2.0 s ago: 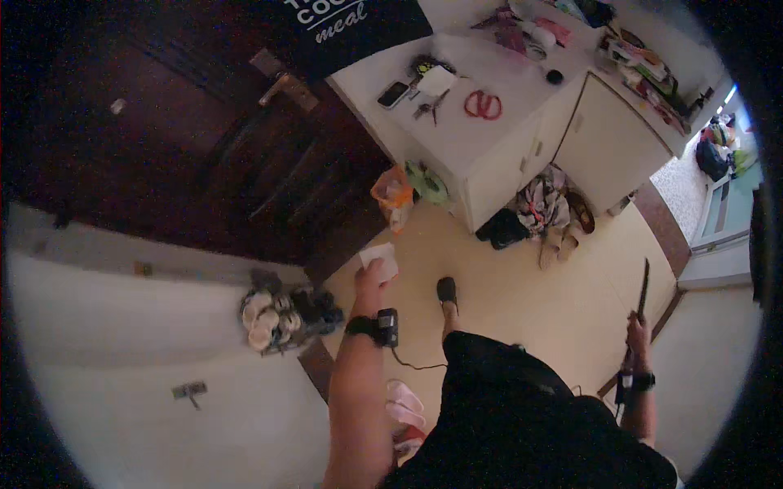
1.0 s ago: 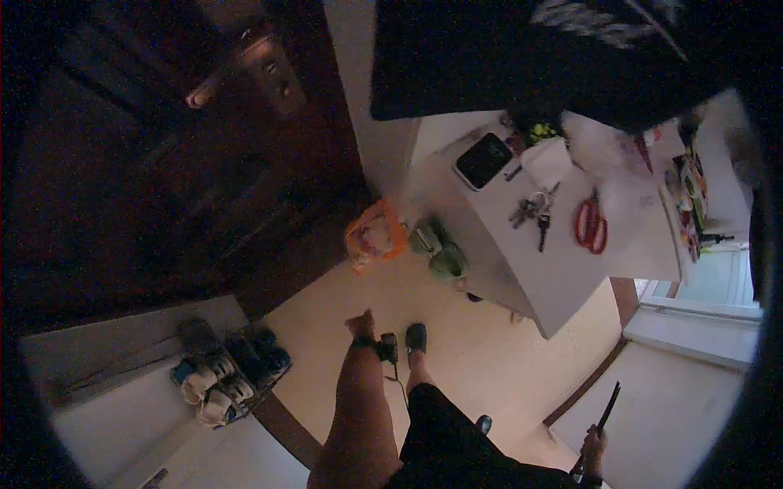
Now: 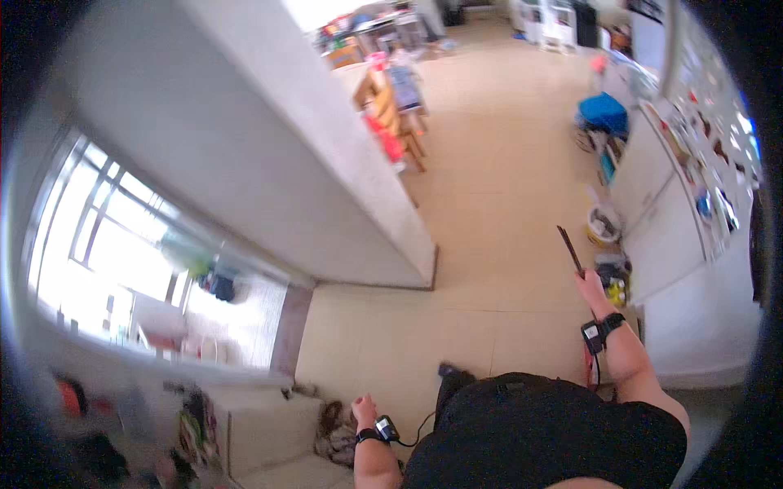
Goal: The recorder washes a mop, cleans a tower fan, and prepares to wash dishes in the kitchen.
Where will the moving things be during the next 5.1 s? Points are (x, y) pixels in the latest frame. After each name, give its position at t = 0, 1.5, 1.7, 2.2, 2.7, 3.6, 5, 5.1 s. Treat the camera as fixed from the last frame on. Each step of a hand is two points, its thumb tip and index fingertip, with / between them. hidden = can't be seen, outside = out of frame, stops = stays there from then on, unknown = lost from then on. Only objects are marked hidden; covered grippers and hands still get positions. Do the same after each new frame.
bunch of dark chopsticks: (574, 256) (560, 98) (602, 114) (555, 67) (463, 37) (395, 41) (338, 62) (342, 63)
stack of bowls and plates with a spoon: hidden (326, 87) (326, 87) (326, 87) (326, 87) (326, 87) (333, 102) (333, 102)
left hand: (369, 399)/(373, 400) (454, 104)/(453, 109) (460, 78)/(460, 80) (445, 54)/(443, 57) (396, 52)/(396, 55) (338, 53)/(339, 52) (342, 102)/(342, 105) (343, 102)/(342, 105)
right hand: (580, 279)/(584, 285) (564, 104)/(569, 108) (598, 124)/(600, 127) (550, 76)/(553, 78) (466, 40)/(469, 42) (398, 44)/(401, 45) (343, 61)/(344, 60) (346, 61)/(348, 60)

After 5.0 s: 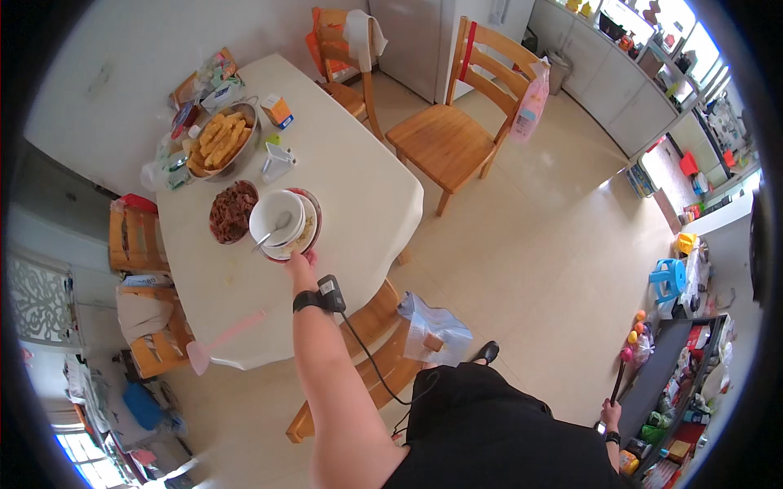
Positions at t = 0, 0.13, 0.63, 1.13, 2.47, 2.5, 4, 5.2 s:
bunch of dark chopsticks: (617, 385) (610, 393) (603, 404) (608, 352) hidden hidden outside outside
stack of bowls and plates with a spoon: (283, 222) (282, 223) (286, 225) (309, 240) (320, 231) (320, 231) hidden hidden
left hand: (295, 249)/(300, 246) (295, 250)/(299, 246) (294, 250)/(294, 246) (313, 273)/(317, 267) outside outside outside unknown
right hand: (607, 398)/(604, 405) (601, 405)/(597, 412) (592, 415)/(589, 421) (599, 367)/(597, 374) (421, 314)/(426, 308) (420, 320)/(424, 314) outside outside

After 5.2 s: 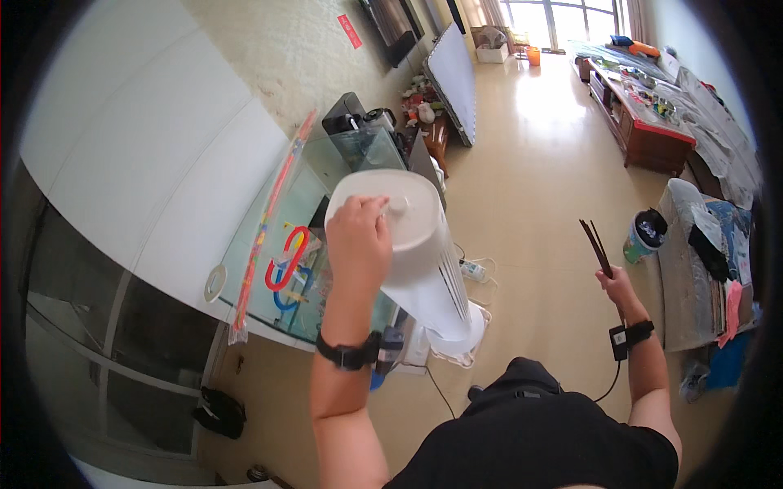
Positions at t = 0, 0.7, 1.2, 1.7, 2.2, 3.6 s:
bunch of dark chopsticks: (599, 252) (501, 206) (485, 209) (483, 210) (476, 215) (477, 220)
right hand: (596, 272)/(598, 277) (507, 219)/(512, 223) (492, 222)/(498, 226) (490, 224)/(495, 228) (484, 229)/(488, 232) (486, 235)/(491, 237)

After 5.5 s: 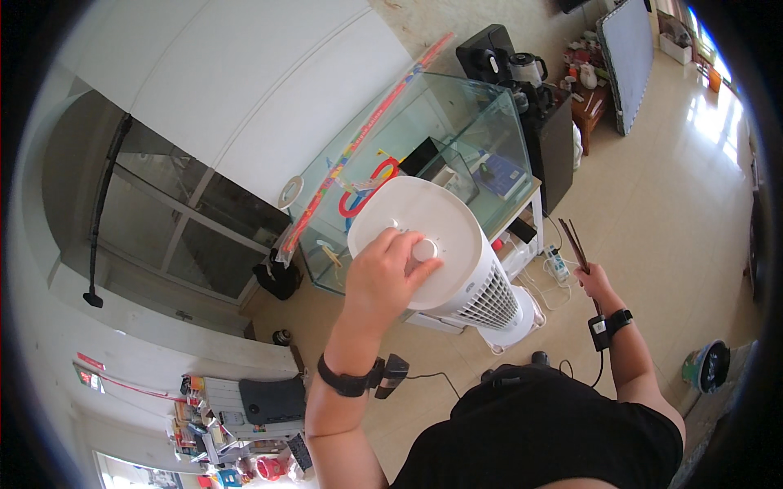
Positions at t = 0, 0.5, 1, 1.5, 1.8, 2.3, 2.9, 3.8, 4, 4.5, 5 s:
bunch of dark chopsticks: (576, 249) (556, 234) (551, 227) (533, 187) (511, 178) (500, 181) (558, 157) (637, 250) (592, 276) (558, 257) (573, 274)
white tower fan: (451, 267) (451, 267) (451, 267) (451, 267) (450, 261) (451, 257) (481, 250) (501, 263) (483, 263) (473, 254) (481, 260)
left hand: (437, 263)/(421, 241) (431, 269)/(424, 240) (426, 265)/(413, 248) (415, 310)/(392, 282) (399, 292)/(391, 266) (393, 285)/(407, 264) (403, 277)/(424, 254) (416, 220)/(450, 211) (421, 213)/(458, 214) (407, 213)/(439, 208) (411, 258)/(434, 251)
right hand: (576, 271)/(579, 276) (558, 257)/(563, 262) (553, 251)/(557, 256) (519, 219)/(509, 202) (495, 199)/(488, 197) (482, 209)/(480, 214) (526, 227)/(521, 231) (563, 276)/(561, 271) (536, 288)/(541, 277) (531, 258)/(531, 252) (553, 273)/(552, 268)

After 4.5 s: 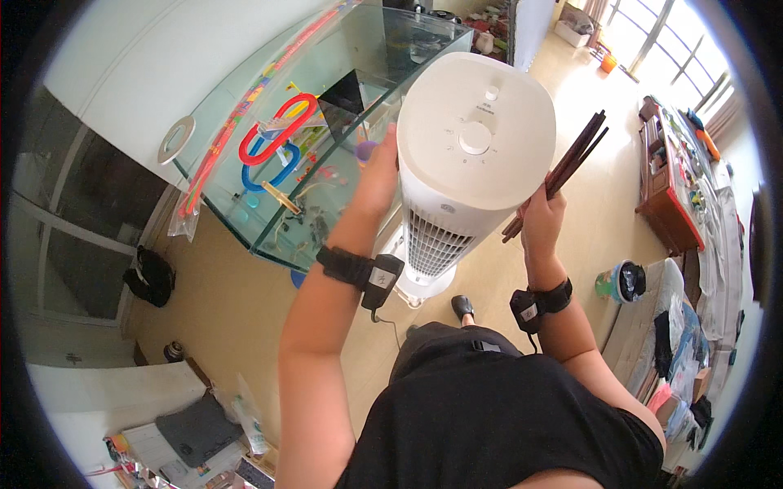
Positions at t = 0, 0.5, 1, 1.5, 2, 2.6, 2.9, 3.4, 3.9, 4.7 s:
bunch of dark chopsticks: (563, 170) (567, 188) (576, 200) (525, 226) (449, 281) (310, 425) (278, 476) outside outside hidden
left hand: (389, 126)/(414, 126) (368, 195)/(388, 186) (367, 371)/(361, 370) (394, 418)/(391, 420) (419, 475)/(421, 475) outside outside outside unknown
right hand: (537, 173)/(526, 170) (548, 188)/(538, 187) (561, 202)/(553, 207) (532, 239)/(537, 241) (466, 289)/(473, 286) (328, 424)/(330, 418) (289, 477)/(291, 474) outside outside unknown

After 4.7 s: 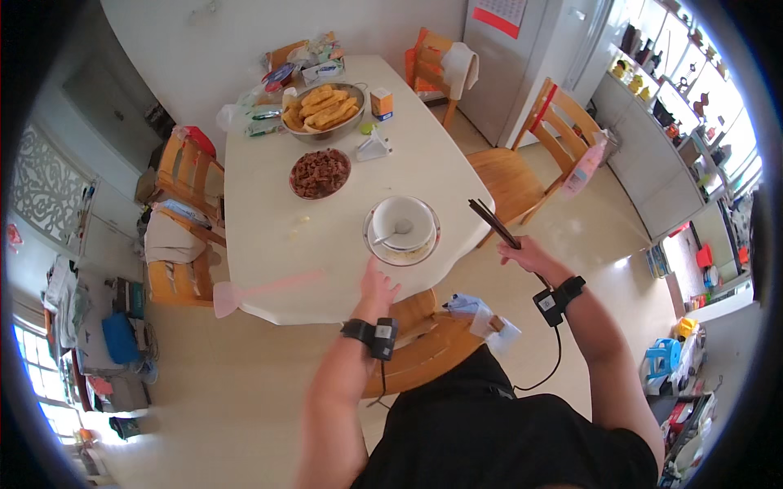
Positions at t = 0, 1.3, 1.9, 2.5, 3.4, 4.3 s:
bunch of dark chopsticks: (499, 229) (498, 227) (615, 285) (670, 330) (708, 300) (722, 271)
stack of bowls and plates with a spoon: (403, 229) (473, 247) (604, 295) (670, 308) (708, 281) (721, 257)
left hand: (374, 260)/(379, 265) (459, 268)/(431, 251) (584, 297)/(572, 280) (662, 302)/(657, 290) (705, 279)/(699, 274) (719, 258)/(714, 247)
right hand: (499, 251)/(501, 254) (502, 240)/(495, 244) (618, 296)/(607, 295) (669, 327)/(661, 331) (708, 299)/(702, 302) (723, 270)/(719, 273)

